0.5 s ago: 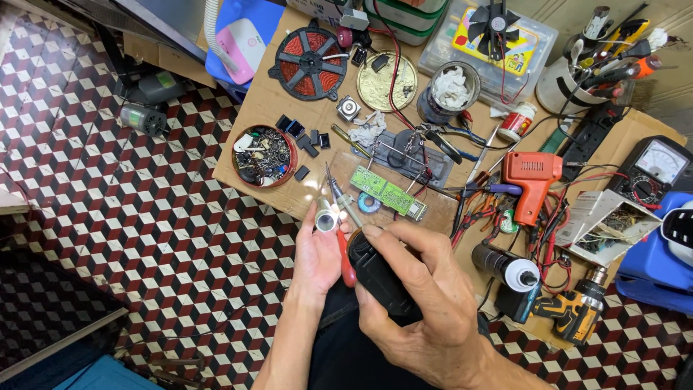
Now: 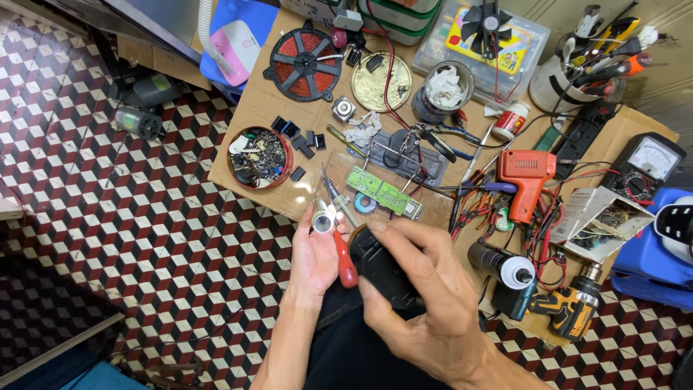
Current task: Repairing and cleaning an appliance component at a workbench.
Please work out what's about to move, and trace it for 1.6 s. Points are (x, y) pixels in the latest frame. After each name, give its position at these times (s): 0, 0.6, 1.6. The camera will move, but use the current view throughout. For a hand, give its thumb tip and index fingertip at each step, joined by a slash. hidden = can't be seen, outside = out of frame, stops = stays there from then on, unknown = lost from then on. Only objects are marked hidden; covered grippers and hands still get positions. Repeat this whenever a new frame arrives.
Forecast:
black flashlight: (382, 271) (502, 147) (487, 185)
gray-beige cylindrical tube: (323, 223) (301, 225) (394, 229)
red-handled file tool: (342, 258) (322, 258) (409, 269)
left hand: (310, 204)/(331, 208) (283, 216)/(305, 221) (394, 227)/(400, 221)
right hand: (367, 280)/(382, 227) (490, 153)/(520, 134) (400, 281)/(395, 266)

